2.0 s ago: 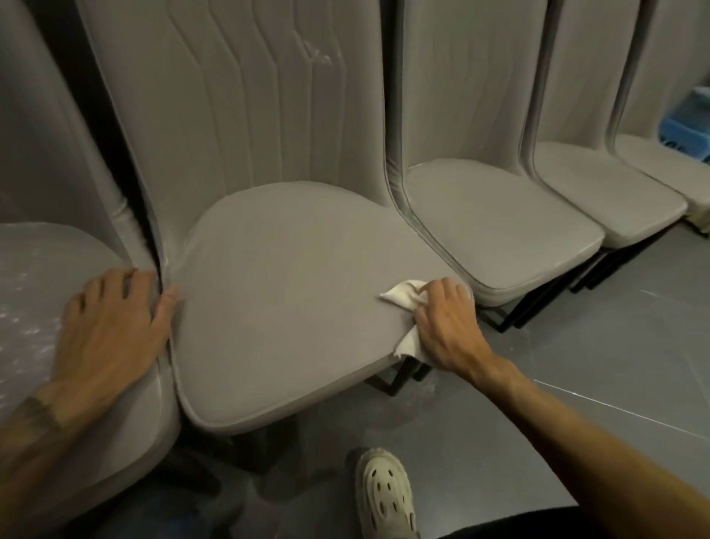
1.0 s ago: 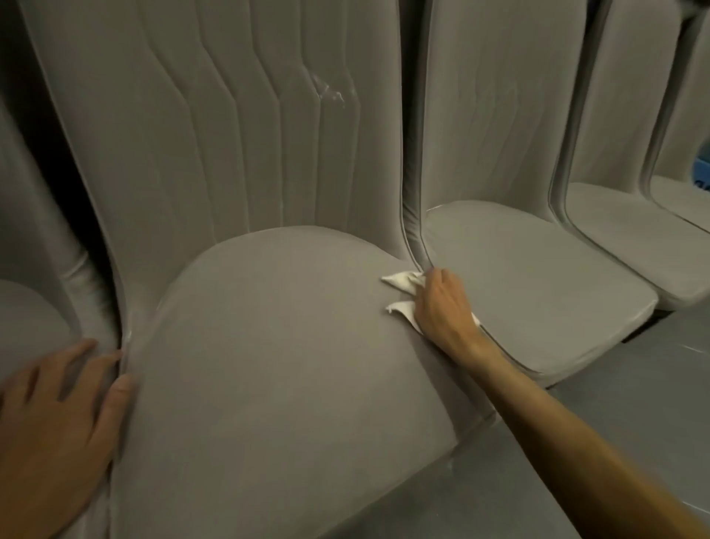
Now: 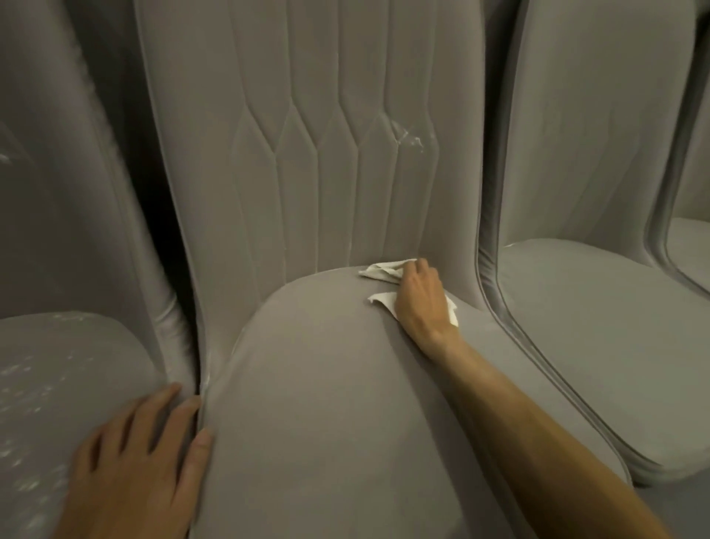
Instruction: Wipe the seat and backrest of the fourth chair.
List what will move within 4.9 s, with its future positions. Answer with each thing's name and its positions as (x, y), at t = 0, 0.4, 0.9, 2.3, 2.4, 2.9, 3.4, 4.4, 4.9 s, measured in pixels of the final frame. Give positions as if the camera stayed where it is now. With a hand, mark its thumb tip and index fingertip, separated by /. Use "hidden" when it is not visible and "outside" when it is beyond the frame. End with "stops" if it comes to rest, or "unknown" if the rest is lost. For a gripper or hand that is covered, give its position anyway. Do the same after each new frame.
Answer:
white cleaning cloth: (395, 284) (346, 282) (283, 308) (388, 120) (392, 100) (405, 74) (397, 55) outside outside
left hand: (204, 420)/(182, 417) (201, 426)/(183, 409) (199, 436)/(189, 413) (219, 179)/(184, 128) (215, 174)/(183, 128) (214, 178)/(182, 131) (213, 179)/(184, 132) (219, 181)/(185, 132) (219, 169)/(183, 127)
right hand: (405, 281)/(410, 273) (353, 278)/(349, 267) (288, 301)/(282, 295) (398, 122)/(398, 98) (400, 101)/(403, 76) (416, 62)/(419, 45) (402, 29)/(413, 21) outside outside

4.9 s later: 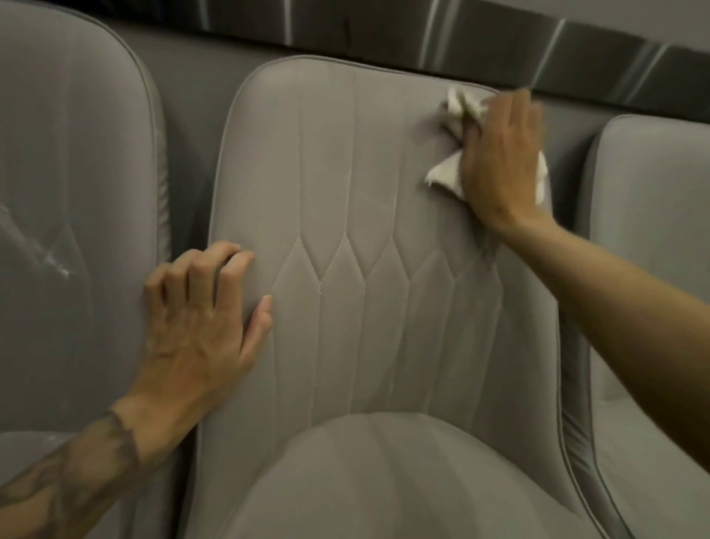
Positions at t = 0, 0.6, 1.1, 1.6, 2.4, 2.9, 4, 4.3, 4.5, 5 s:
white cleaning cloth: (459, 144) (451, 276) (425, 388) (404, 324) (409, 122) (388, 141) (371, 306) (377, 279) (365, 361) (353, 372)
right hand: (477, 121)/(489, 115) (462, 268)/(467, 256) (431, 401)/(428, 381) (413, 316)/(412, 304) (424, 99)/(435, 91) (403, 120)/(412, 112) (381, 298)/(377, 286) (381, 263)/(387, 253) (372, 355)/(369, 342) (359, 363)/(354, 346)

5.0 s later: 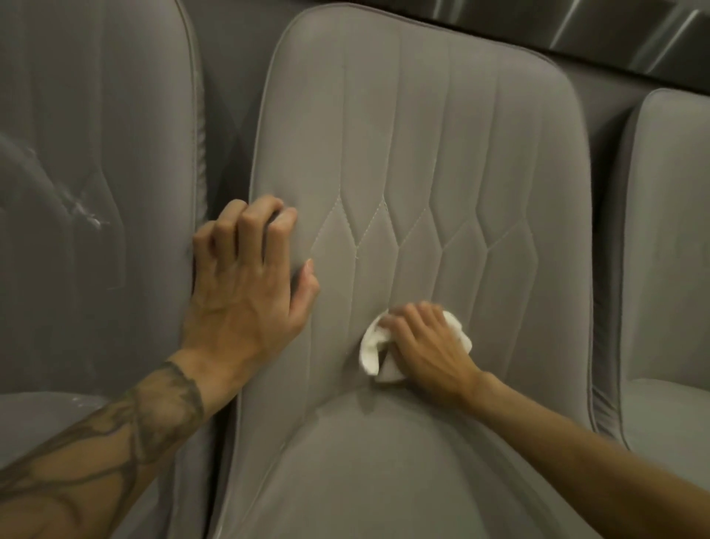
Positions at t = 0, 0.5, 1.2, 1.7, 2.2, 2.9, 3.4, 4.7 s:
white cleaning cloth: (383, 342) (360, 235) (374, 65) (358, 261) (349, 288) (325, 37) (277, 36) (268, 159)
left hand: (300, 261)/(276, 210) (300, 263)/(279, 212) (300, 262)/(277, 211) (298, 262)/(276, 212) (299, 263)/(278, 213) (262, 232)/(232, 170) (254, 232)/(230, 199) (189, 270)/(184, 206)
right hand: (389, 334)/(384, 317) (368, 222)/(371, 213) (398, 37)/(403, 27) (367, 251)/(371, 235) (361, 279)/(359, 263) (354, 19)/(364, 13) (299, 5)/outside (277, 131)/(295, 138)

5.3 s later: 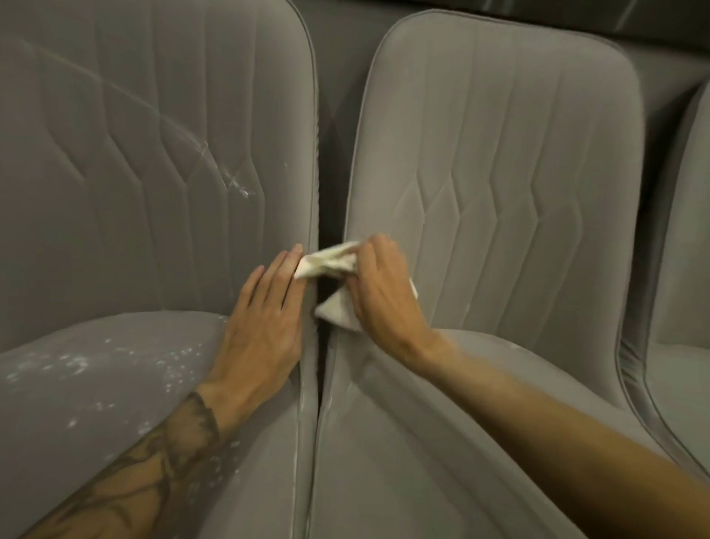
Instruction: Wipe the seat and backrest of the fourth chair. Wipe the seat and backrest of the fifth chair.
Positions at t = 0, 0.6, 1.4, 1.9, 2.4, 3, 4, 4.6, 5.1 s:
white cleaning cloth: (342, 278) (353, 392) (523, 360) (487, 346) (364, 389) (453, 380) (204, 429) (222, 417) (228, 369)
left hand: (285, 309)/(300, 258) (288, 358)/(305, 308) (338, 363)/(337, 324) (342, 368)/(340, 326) (342, 360)/(344, 327) (295, 380)/(320, 336) (81, 394)/(122, 357) outside outside/(6, 371)
right hand: (355, 269)/(356, 271) (359, 372)/(365, 373) (522, 354)/(546, 359) (490, 343)/(502, 337) (376, 381)/(364, 374) (476, 373)/(468, 365) (222, 409)/(237, 397) (227, 410)/(253, 406) (237, 360)/(255, 356)

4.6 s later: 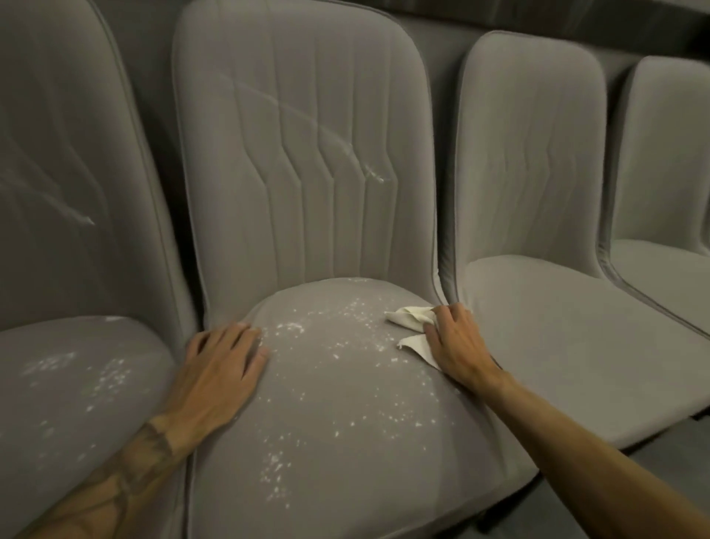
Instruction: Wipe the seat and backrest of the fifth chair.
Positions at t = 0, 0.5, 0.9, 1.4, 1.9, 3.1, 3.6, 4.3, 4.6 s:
white cleaning cloth: (420, 330) (394, 306) (379, 296) (353, 290) (329, 294) (356, 307) (355, 324) (402, 307) (380, 322)
right hand: (430, 323)/(436, 320) (404, 298)/(408, 294) (389, 288)/(395, 284) (362, 285)/(366, 281) (344, 291)/(341, 286) (367, 304)/(365, 296) (366, 321)/(364, 314) (413, 301)/(415, 297) (387, 320)/(390, 316)

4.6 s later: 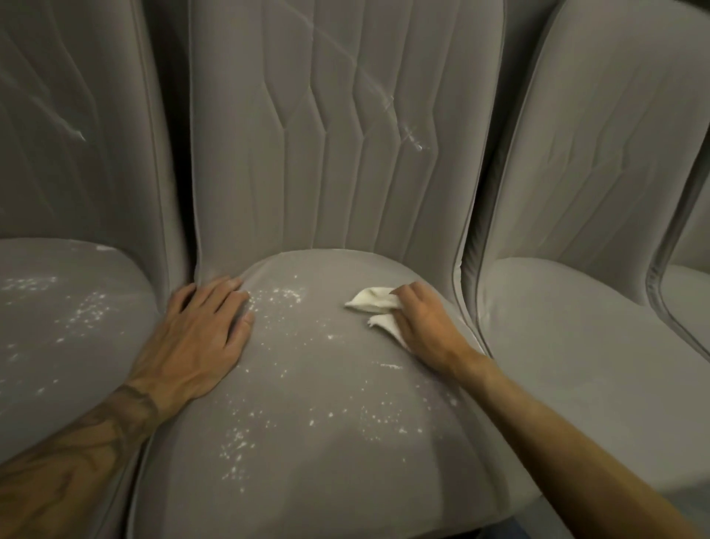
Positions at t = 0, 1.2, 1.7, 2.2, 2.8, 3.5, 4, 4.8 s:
white cleaning cloth: (385, 309) (417, 311) (409, 345) (391, 383) (420, 377) (380, 410) (406, 382) (393, 359)
left hand: (245, 315)/(242, 303) (234, 321)/(235, 306) (234, 320)/(234, 307) (235, 326)/(231, 313) (203, 369)/(201, 340) stops
right hand: (394, 309)/(398, 304) (427, 309)/(429, 303) (421, 348)/(422, 341) (405, 391)/(406, 378) (441, 385)/(446, 380) (380, 420)/(400, 404) (414, 383)/(431, 381) (401, 359)/(418, 359)

